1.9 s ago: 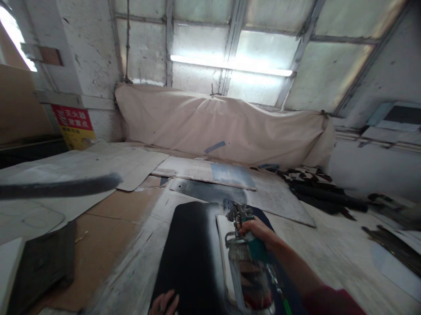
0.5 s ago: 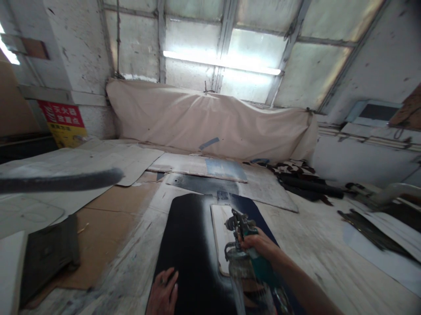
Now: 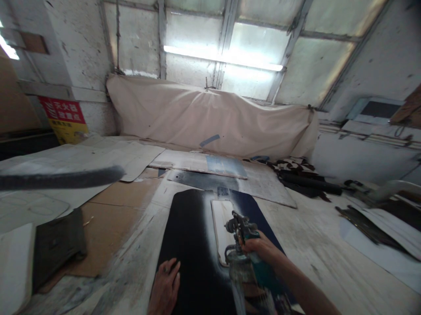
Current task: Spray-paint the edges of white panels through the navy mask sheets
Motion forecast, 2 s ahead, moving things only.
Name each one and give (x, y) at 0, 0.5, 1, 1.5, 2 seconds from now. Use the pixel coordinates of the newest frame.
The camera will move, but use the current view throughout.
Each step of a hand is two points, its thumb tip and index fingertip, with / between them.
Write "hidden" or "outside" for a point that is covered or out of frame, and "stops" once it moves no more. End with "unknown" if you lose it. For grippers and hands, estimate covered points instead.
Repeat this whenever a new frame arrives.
spray gun with paint cup: (249, 259) (250, 268) (250, 279) (255, 298) outside
right hand: (247, 249)/(243, 246) (249, 255)/(244, 253) (247, 265)/(244, 265) (253, 288)/(250, 287) outside/(256, 314)

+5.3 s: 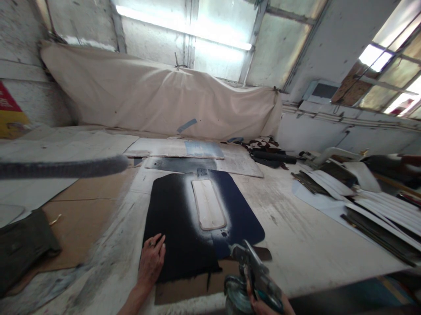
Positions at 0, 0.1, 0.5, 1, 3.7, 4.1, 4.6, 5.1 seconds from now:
spray gun with paint cup: hidden hidden (252, 273) (257, 248) (212, 197) (216, 212) (231, 232) (229, 216)

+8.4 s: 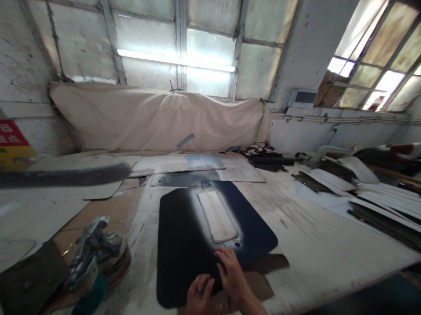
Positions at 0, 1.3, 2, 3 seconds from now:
white panel with olive fabric: (217, 215) (217, 215) (213, 192) (207, 192)
navy mask sheet: (201, 238) (210, 220) (219, 213) (216, 214)
right hand: (221, 268)/(211, 255) (230, 231)/(229, 225) (210, 201)/(209, 198) (209, 196)/(205, 198)

